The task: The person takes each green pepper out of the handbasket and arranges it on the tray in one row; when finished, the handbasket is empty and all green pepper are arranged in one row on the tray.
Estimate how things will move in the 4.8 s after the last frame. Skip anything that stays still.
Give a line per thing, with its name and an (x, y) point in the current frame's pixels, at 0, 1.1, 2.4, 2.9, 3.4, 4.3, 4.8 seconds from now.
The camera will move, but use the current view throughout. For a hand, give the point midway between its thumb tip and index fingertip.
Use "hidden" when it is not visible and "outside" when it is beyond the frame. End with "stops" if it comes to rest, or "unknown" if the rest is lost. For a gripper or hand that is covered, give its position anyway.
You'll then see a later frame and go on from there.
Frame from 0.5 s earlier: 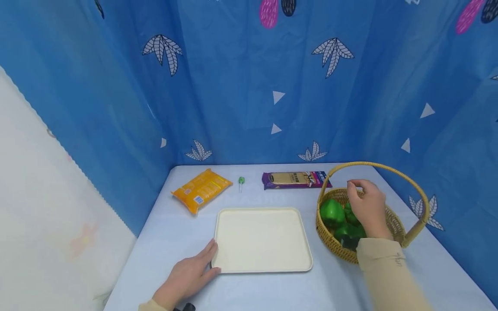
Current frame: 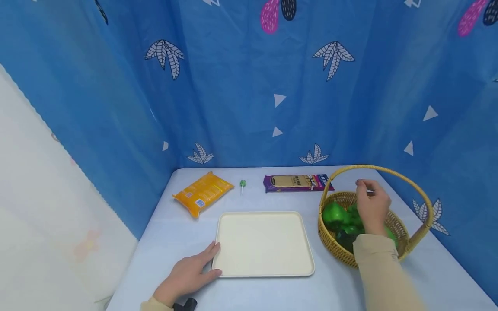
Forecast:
green bell pepper: (334, 215) (332, 214) (332, 213) (334, 212) (333, 212) (341, 209) (309, 217)

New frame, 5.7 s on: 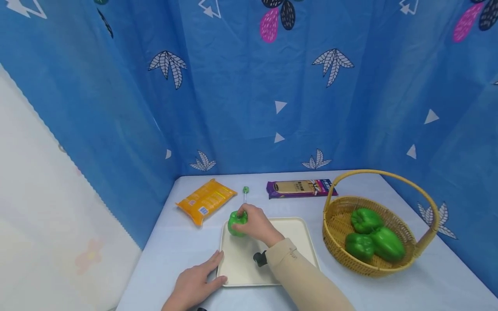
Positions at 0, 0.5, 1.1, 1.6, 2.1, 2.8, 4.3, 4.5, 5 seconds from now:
green bell pepper: (366, 220) (366, 220) (366, 220) (366, 220) (366, 220) hidden (341, 216) stops
right hand: (234, 224) (227, 225) (226, 225) (229, 221) (289, 200) (357, 202) (345, 205) stops

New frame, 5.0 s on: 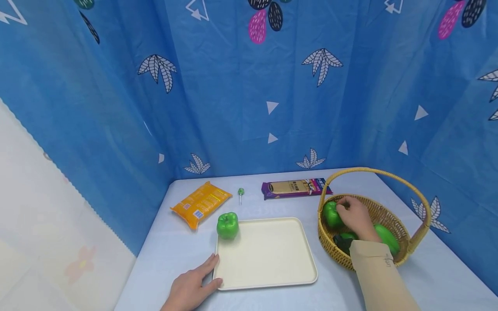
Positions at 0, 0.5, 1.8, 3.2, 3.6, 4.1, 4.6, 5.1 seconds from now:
green bell pepper: (333, 214) (334, 214) (341, 208) (261, 222) (251, 224) stops
right hand: (339, 206) (332, 210) (341, 202) (257, 218) (246, 221) (244, 221) (243, 220) (255, 213)

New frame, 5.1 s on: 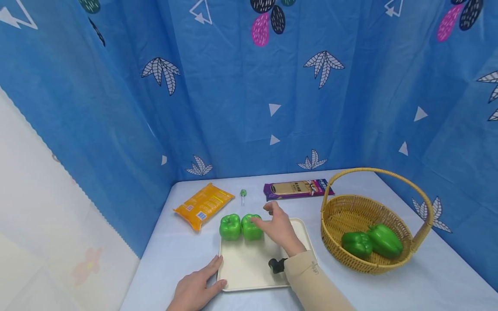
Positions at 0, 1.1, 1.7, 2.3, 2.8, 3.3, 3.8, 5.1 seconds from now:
dark green bell pepper: (356, 244) (353, 242) (348, 239) (346, 234) (344, 225) (343, 221) stops
right hand: (258, 213) (343, 227) (336, 228) (335, 223) (335, 216) (338, 217) stops

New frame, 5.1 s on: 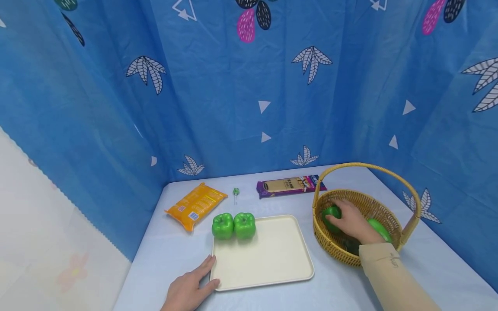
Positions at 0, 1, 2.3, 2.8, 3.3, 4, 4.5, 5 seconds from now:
dark green bell pepper: (331, 215) (332, 210) (333, 211) (339, 199) (318, 204) (270, 222) (265, 224) (266, 224)
right hand: (330, 210) (332, 212) (335, 215) (339, 201) (319, 206) (269, 224) (263, 227) (264, 227)

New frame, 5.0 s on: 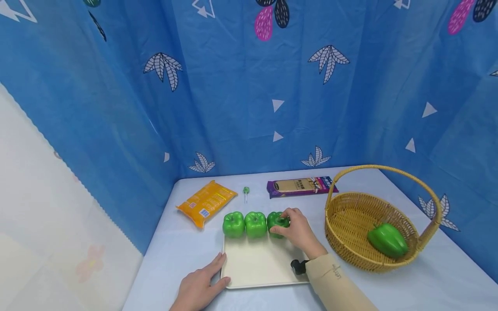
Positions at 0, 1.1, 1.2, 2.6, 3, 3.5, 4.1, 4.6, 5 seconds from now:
long green bell pepper: (387, 240) (387, 240) (387, 240) (364, 235) (359, 226) (358, 223) (359, 218) stops
right hand: (275, 227) (356, 199) (360, 207) (353, 216) (355, 207) (355, 210) (352, 211) stops

